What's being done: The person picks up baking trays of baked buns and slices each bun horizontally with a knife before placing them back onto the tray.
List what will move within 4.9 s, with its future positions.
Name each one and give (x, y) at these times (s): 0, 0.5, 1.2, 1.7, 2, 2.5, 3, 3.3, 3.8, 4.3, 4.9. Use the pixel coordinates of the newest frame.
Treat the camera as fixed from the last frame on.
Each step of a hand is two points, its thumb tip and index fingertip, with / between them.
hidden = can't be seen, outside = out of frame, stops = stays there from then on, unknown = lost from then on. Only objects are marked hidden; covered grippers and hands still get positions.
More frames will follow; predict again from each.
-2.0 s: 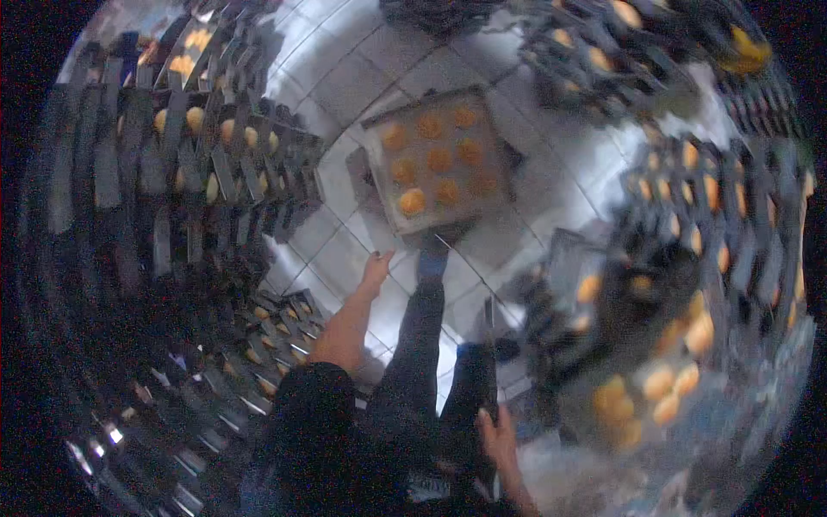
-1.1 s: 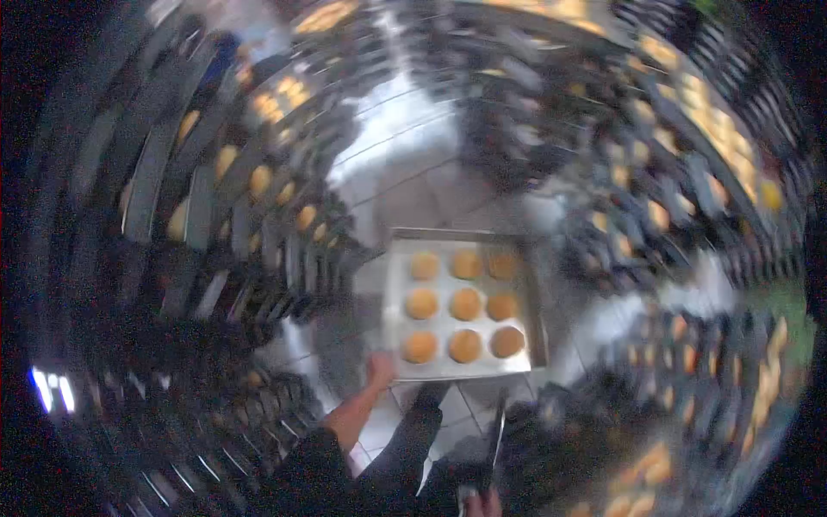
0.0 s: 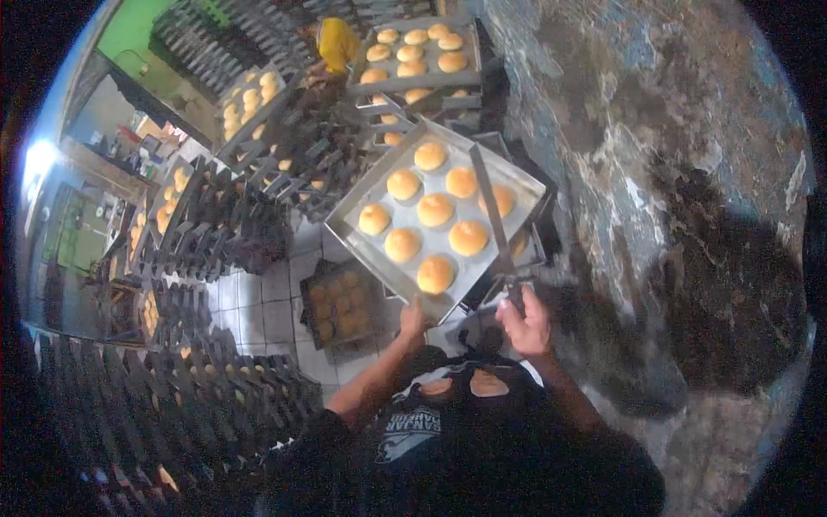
long knife with black handle: (498, 226) (498, 205) (430, 196) (449, 202) (455, 208) (448, 245) (458, 267) (461, 268) (454, 258) (450, 256) (478, 237)
round golden bun: (434, 274) (450, 274) (413, 190) (441, 206) (448, 219) (428, 227) (433, 238) (437, 239) (448, 246) (450, 248) (457, 278)
left hand: (421, 297)/(426, 304) (452, 264)/(445, 247) (384, 167)/(410, 168) (408, 167)/(436, 174) (422, 176)/(444, 184) (426, 194)/(437, 199) (433, 202)/(446, 203) (436, 204)/(448, 199) (440, 211)/(450, 210) (438, 218)/(453, 225) (417, 235)/(402, 228)
right hand: (503, 302)/(503, 297) (495, 271)/(498, 269) (444, 254)/(456, 224) (461, 272)/(474, 242) (462, 278)/(474, 248) (461, 296)/(471, 265) (469, 304)/(475, 276) (473, 310)/(479, 286) (469, 309)/(476, 288) (461, 301)/(468, 285) (484, 300)/(483, 294)

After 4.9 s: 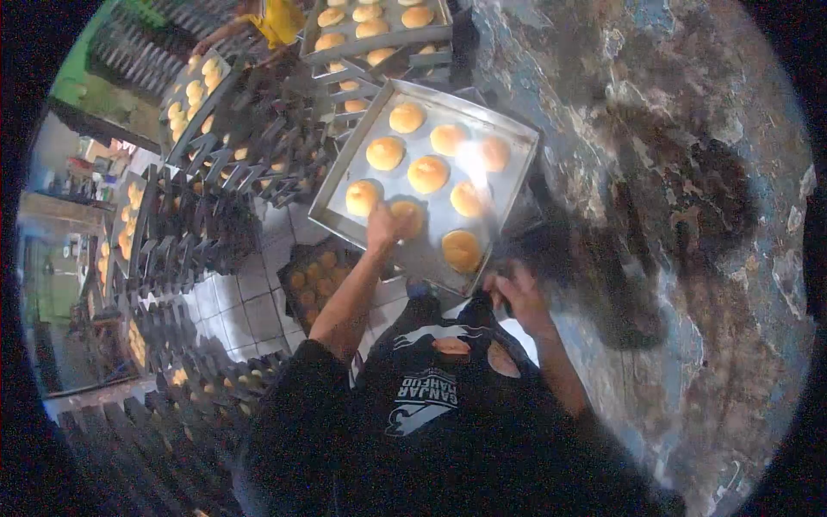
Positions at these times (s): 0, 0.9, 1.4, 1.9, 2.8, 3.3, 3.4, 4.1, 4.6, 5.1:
long knife with black handle: (485, 207) (422, 184) (427, 162) (434, 170) (450, 187) (453, 195) (450, 201) (450, 219) (463, 213) (467, 209)
round golden bun: (406, 217) (373, 167) (405, 178) (401, 176) (418, 181) (424, 180) (412, 176) (422, 176) (411, 179) (420, 235)
left hand: (406, 209)/(387, 203) (353, 161)/(371, 140) (407, 172)/(396, 142) (406, 173)/(389, 138) (418, 168)/(404, 136) (411, 163)/(403, 144) (403, 159)/(396, 142) (399, 163)/(417, 156) (393, 166)/(406, 159) (364, 192)/(357, 189)
right hand: (502, 276)/(497, 269) (451, 230)/(453, 200) (469, 213)/(468, 186) (480, 213)/(477, 186) (482, 224)/(476, 200) (476, 232)/(473, 209) (480, 235)/(477, 214) (461, 246)/(462, 223) (482, 251)/(479, 228) (486, 256)/(488, 238)

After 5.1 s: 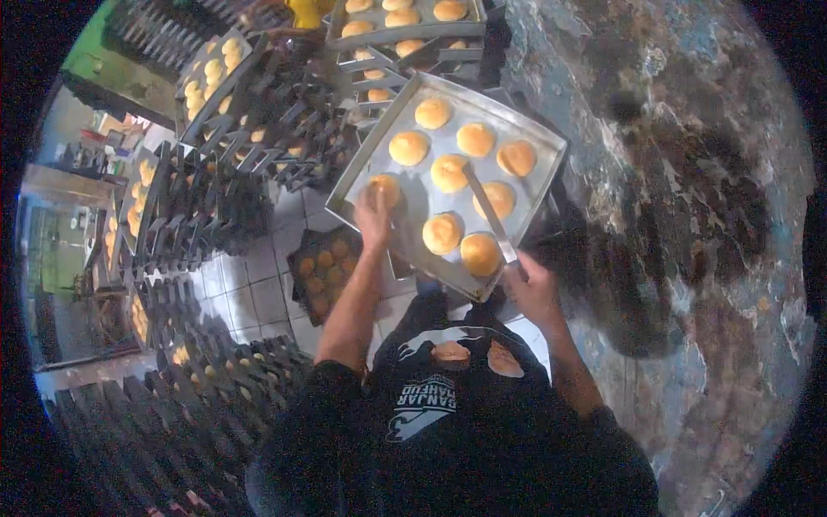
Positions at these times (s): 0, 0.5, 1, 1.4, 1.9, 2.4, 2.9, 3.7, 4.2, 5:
long knife with black handle: (492, 217) (459, 195) (399, 198) (418, 214) (421, 205) (426, 194) (441, 209) (441, 207) (430, 197) (433, 222)
round golden bun: (384, 191) (399, 200) (364, 174) (376, 168) (390, 170) (400, 172) (414, 196) (419, 188) (421, 187) (402, 183)
left hand: (385, 189)/(378, 184) (410, 199)/(396, 186) (322, 171)/(357, 151) (335, 161)/(369, 140) (349, 155)/(381, 144) (372, 150)/(403, 140) (403, 160)/(418, 141) (408, 157)/(421, 136) (408, 158)/(418, 140) (372, 157)/(400, 156)
right hand: (508, 267)/(510, 248) (474, 252)/(477, 238) (436, 258)/(433, 226) (455, 275)/(452, 243) (455, 270)/(454, 236) (457, 256)/(458, 222) (464, 266)/(463, 233) (465, 258)/(462, 232) (456, 247)/(454, 222) (456, 262)/(457, 241)

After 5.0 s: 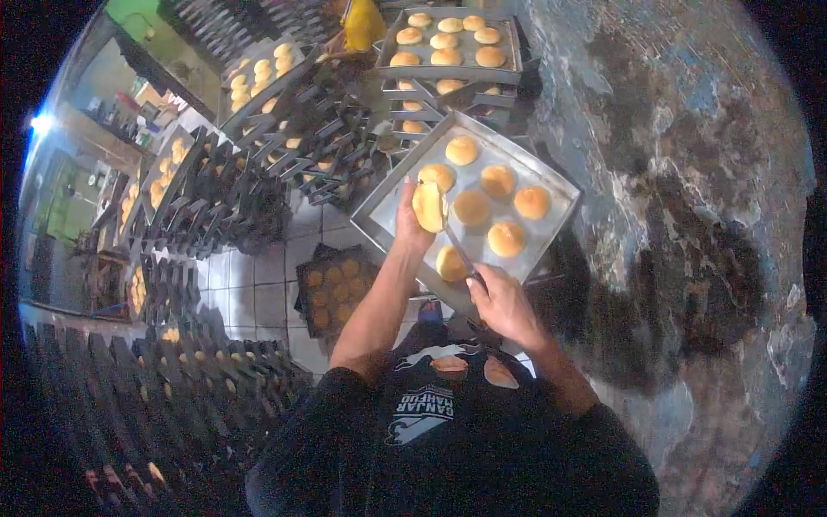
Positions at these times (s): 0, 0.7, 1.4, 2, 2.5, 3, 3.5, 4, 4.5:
long knife with black handle: (454, 242) (434, 224) (500, 250) (466, 193) (451, 219) (451, 218) (465, 207) (458, 198) (468, 233)
round golden bun: (429, 207) (423, 203) (397, 223) stops
round golden bun: (435, 177) (435, 177) (440, 176) (420, 171) (421, 178) (424, 180) (450, 194) (441, 189) (443, 197)
left hand: (407, 178)/(431, 182) (391, 187)/(420, 184) (447, 176)/(425, 176) (390, 156)/(414, 151) (391, 156)/(415, 157) (401, 155)/(424, 158) (425, 161)/(444, 165) (427, 158)/(444, 162) (427, 165)/(444, 168)
right hand: (469, 279)/(472, 262) (450, 253)/(451, 242) (510, 301)/(508, 295) (482, 259)/(486, 230) (476, 279)/(475, 251) (471, 269)/(474, 240) (474, 257)/(479, 227) (481, 259)/(483, 230) (482, 271)/(484, 245)

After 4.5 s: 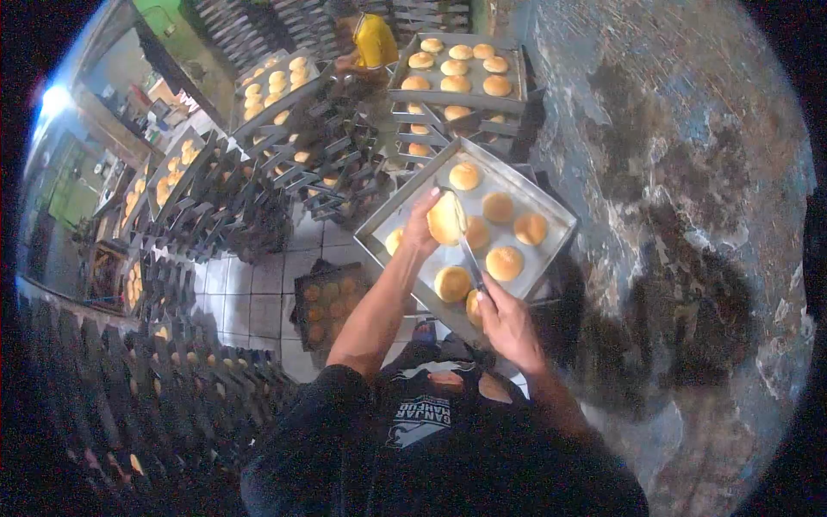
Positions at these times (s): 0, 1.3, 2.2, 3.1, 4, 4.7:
long knife with black handle: (468, 253) (444, 220) (510, 263) (461, 234) (466, 239) (469, 221)
round golden bun: (446, 218) (447, 219) (424, 208) stops
round golden bun: (476, 233) (476, 233) (480, 237) (435, 207) (442, 216) (451, 212)
left hand: (432, 188)/(448, 191) (434, 192)/(445, 193) (488, 241)/(469, 222) (403, 190)/(434, 189) (429, 188)/(446, 188) (433, 187)/(449, 191)
right hand: (480, 289)/(482, 266) (458, 257)/(459, 247) (515, 308)/(518, 294) (477, 296)/(482, 270) (482, 293)/(486, 269) (481, 276)/(484, 252)

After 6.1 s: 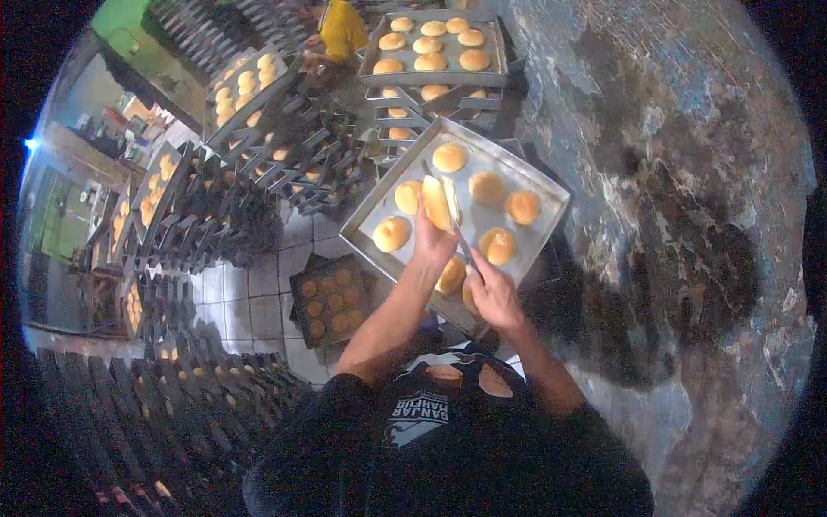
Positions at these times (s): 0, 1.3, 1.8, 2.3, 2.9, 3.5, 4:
long knife with black handle: (456, 230) (547, 278) (532, 232) (473, 227) (482, 238) (484, 225) (485, 232)
round golden bun: (496, 246) (503, 245) (486, 222) (442, 200) (451, 208) (467, 227) (466, 224)
left hand: (415, 191)/(434, 184) (509, 240)/(493, 224) (471, 205)/(487, 207) (408, 179)/(439, 180) (428, 181)/(448, 181) (455, 199)/(466, 197) (456, 197)/(464, 195)
right hand: (472, 276)/(474, 253) (546, 321)/(550, 305) (533, 291)/(539, 266) (494, 296)/(500, 264) (498, 299)/(506, 268) (499, 288)/(504, 257) (500, 294)/(508, 264)

